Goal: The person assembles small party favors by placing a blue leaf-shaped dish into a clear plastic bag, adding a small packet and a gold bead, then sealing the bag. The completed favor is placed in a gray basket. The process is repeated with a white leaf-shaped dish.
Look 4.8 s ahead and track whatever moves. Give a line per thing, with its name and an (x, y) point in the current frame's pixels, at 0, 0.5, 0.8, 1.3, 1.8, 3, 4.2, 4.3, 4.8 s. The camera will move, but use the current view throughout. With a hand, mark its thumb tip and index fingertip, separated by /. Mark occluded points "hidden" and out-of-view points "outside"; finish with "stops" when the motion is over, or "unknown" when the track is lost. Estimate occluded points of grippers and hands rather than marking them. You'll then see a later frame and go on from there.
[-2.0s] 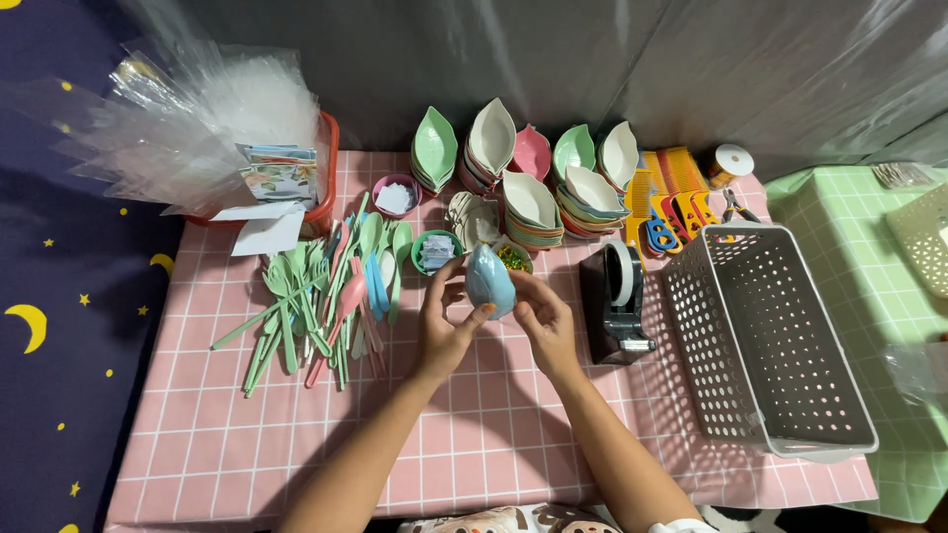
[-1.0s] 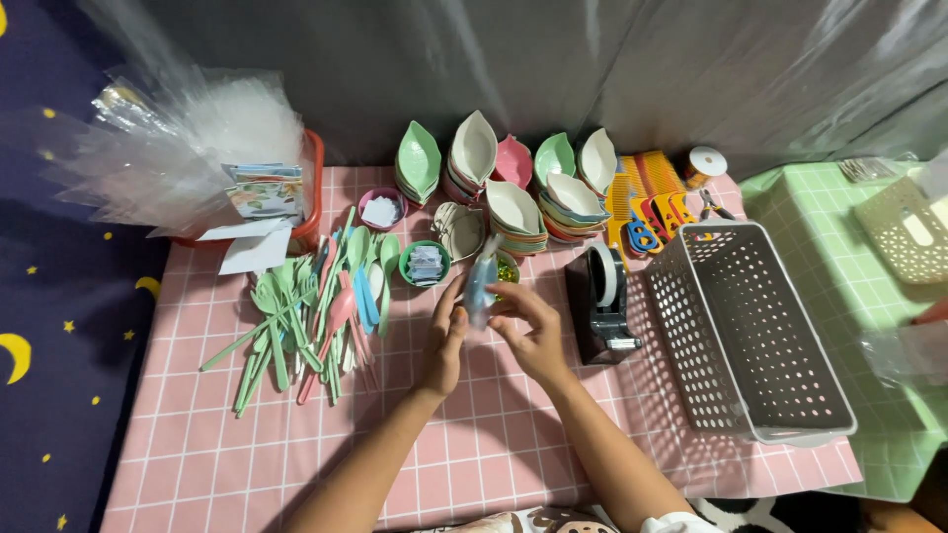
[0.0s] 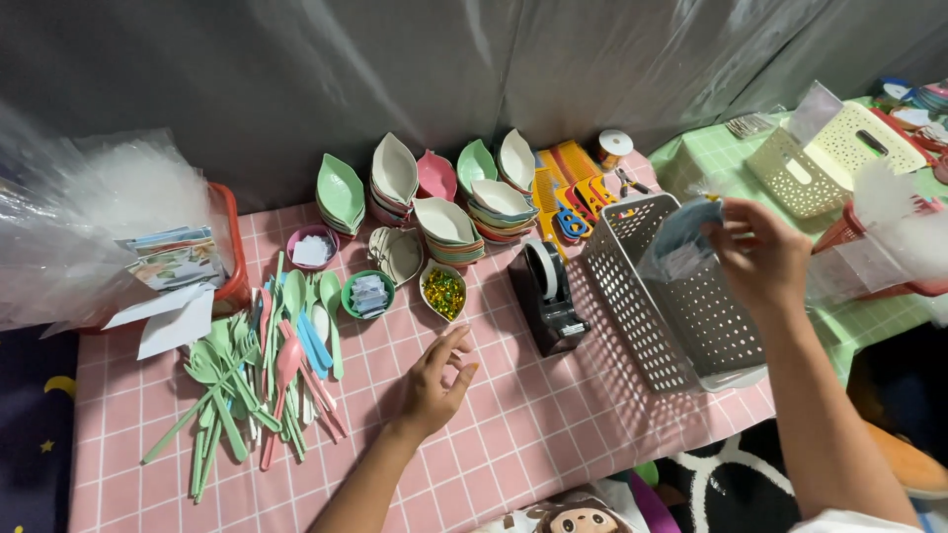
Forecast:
blue leaf-shaped dish in clear wrap: (684, 240) (654, 262) hidden hidden hidden hidden (639, 280) stops
left hand: (472, 366)/(467, 330) (463, 369)/(463, 351) (459, 367)/(463, 351) (459, 370)/(465, 356) (441, 349)/(446, 345) (433, 347)/(422, 317) (446, 353)/(424, 319) (446, 352)/(425, 319) (436, 373)/(420, 330)
right hand: (710, 227)/(716, 207) (666, 250)/(659, 240) (635, 267)/(629, 260) (647, 248)/(650, 237) (504, 370)/(502, 320) (465, 309)/(463, 280) stops

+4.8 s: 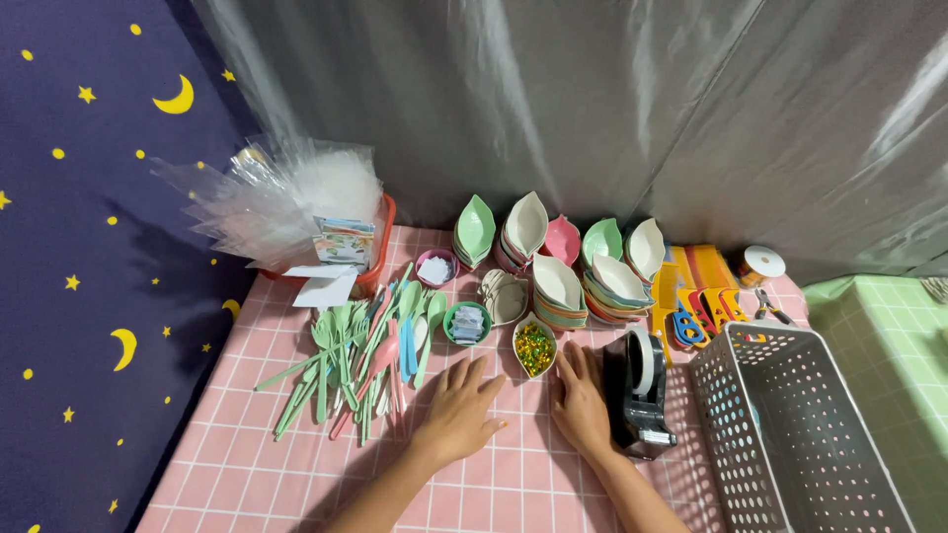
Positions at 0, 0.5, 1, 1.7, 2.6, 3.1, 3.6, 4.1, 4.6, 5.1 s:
clear plastic bag: hidden hidden hidden hidden (471, 424) (517, 436) (506, 442) stops
left hand: (504, 422)/(504, 376) (370, 145)/(380, 147) (333, 151)/(340, 153) (347, 163)/(352, 158) (493, 358)/(512, 365) (519, 389)/(518, 371) (513, 384)/(510, 377) (512, 388)/(509, 389) (505, 390)/(485, 407) (497, 376)/(498, 385)
right hand: (554, 379)/(554, 349) (555, 377)/(555, 349) (551, 378)/(552, 351) (554, 378)/(553, 351) (573, 377)/(564, 345) (534, 398)/(534, 371) (530, 399)/(527, 383) (525, 400)/(525, 389) (528, 396)/(532, 411) (551, 375)/(546, 372)

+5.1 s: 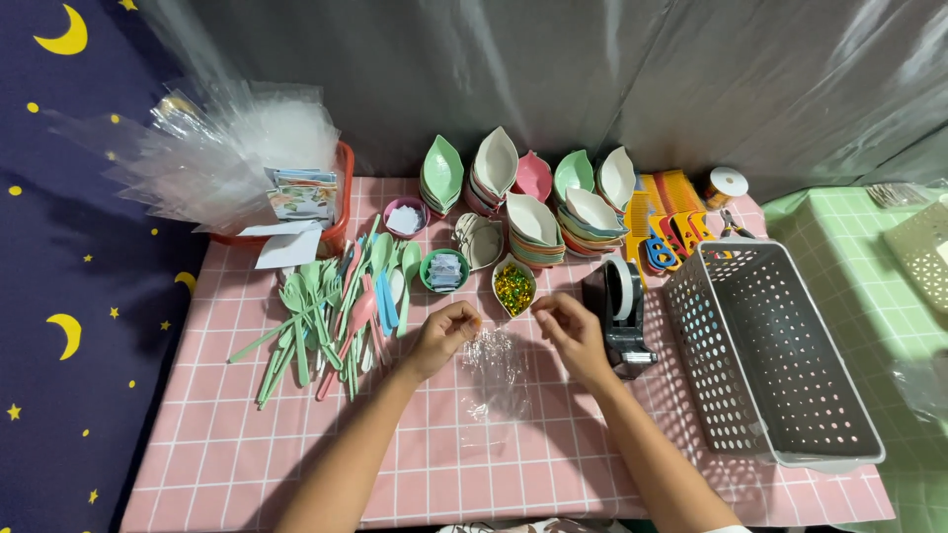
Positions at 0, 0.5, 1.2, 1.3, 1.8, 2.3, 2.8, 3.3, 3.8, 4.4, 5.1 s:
clear plastic bag: (493, 385) (491, 378) (490, 376) (489, 377) (490, 376) (490, 382) (489, 382) (473, 372) (478, 370) (486, 365) (485, 363)
white leaf-shaped dish: (532, 219) (524, 216) (525, 213) (524, 207) (516, 281) (526, 299) (516, 312) (501, 306) (506, 301) (503, 308) (496, 309)
left hand: (482, 318)/(483, 327) (481, 317)/(482, 325) (481, 317)/(482, 324) (480, 316)/(483, 323) (481, 318)/(486, 322) (485, 325)/(487, 333) (491, 324)/(492, 328) (473, 305)/(471, 310) (477, 309)/(473, 290) (481, 321)/(477, 293) (484, 316)/(479, 285)
right hand: (537, 310)/(531, 308) (539, 216)/(543, 208) (542, 195)/(543, 191) (547, 191)/(547, 186) (542, 277)/(540, 259) (545, 276)/(541, 265) (528, 283)/(522, 274) (508, 326)/(519, 260) (507, 322)/(519, 257) (513, 327)/(518, 258) (511, 319)/(513, 264)

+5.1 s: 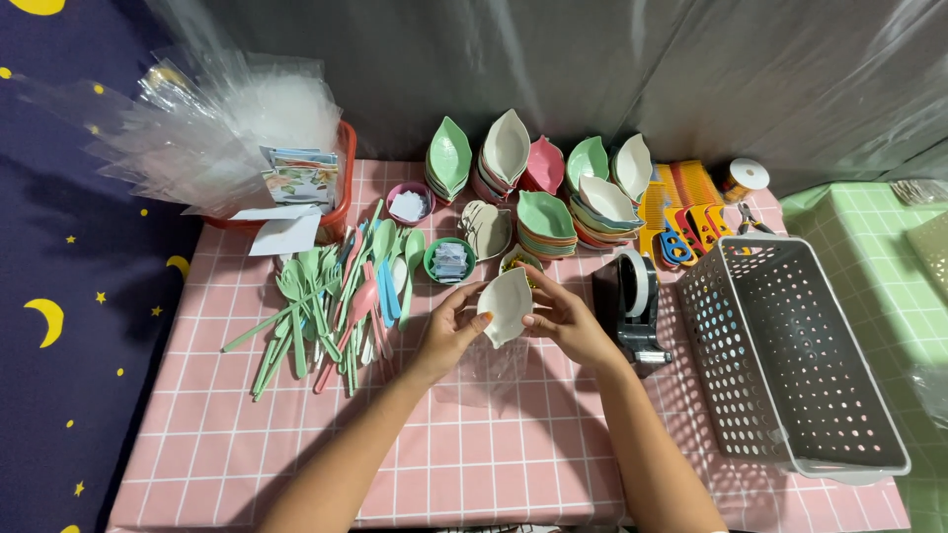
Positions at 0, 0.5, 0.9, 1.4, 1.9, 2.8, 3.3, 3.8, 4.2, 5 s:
clear plastic bag: (492, 363) (485, 365) (480, 370) (462, 382) (461, 385) (462, 385) (461, 383) (461, 383) (461, 385) (466, 373)
white leaf-shaped dish: (505, 306) (496, 313) (486, 319) (477, 329) (474, 334) (471, 337) (472, 337) (472, 336) (473, 339) (479, 326)
small pale paper packet: hidden hidden hidden hidden hidden (446, 260) (454, 253) (467, 254) (490, 296) (476, 333)
left hand: (492, 313)/(487, 280) (480, 310)/(480, 288) (463, 304)/(462, 305) (429, 278)/(432, 272) (447, 272)/(451, 268) (447, 264)/(443, 256) (447, 260)/(450, 249) (462, 261)/(459, 237) (484, 290)/(499, 278) (482, 285)/(493, 277)
right hand: (521, 318)/(524, 259) (517, 319)/(513, 269) (510, 317)/(503, 277) (499, 326)/(492, 290) (496, 330)/(486, 297) (496, 331)/(484, 299) (496, 332)/(484, 300) (497, 332)/(484, 301) (491, 332)/(482, 304) (499, 324)/(493, 286)

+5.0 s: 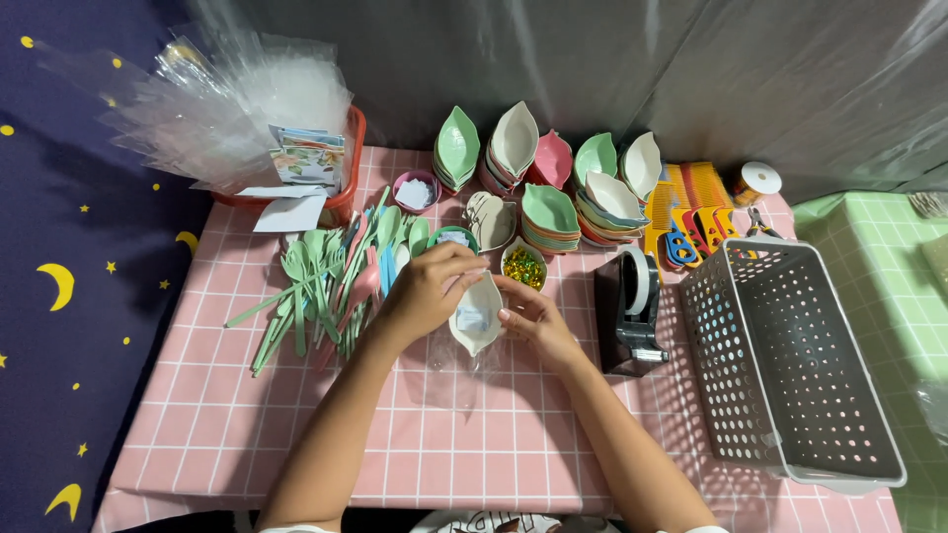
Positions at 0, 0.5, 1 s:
clear plastic bag: (459, 358) (492, 350) (492, 349)
white leaf-shaped dish: (476, 314) (503, 308) (494, 320)
small pale paper packet: (472, 320) (501, 313) (494, 327)
left hand: (480, 272)/(491, 264) (490, 302)/(503, 282) (491, 300)/(502, 276)
right hand: (495, 312)/(491, 275) (520, 312)/(517, 264) (522, 300)/(508, 285)

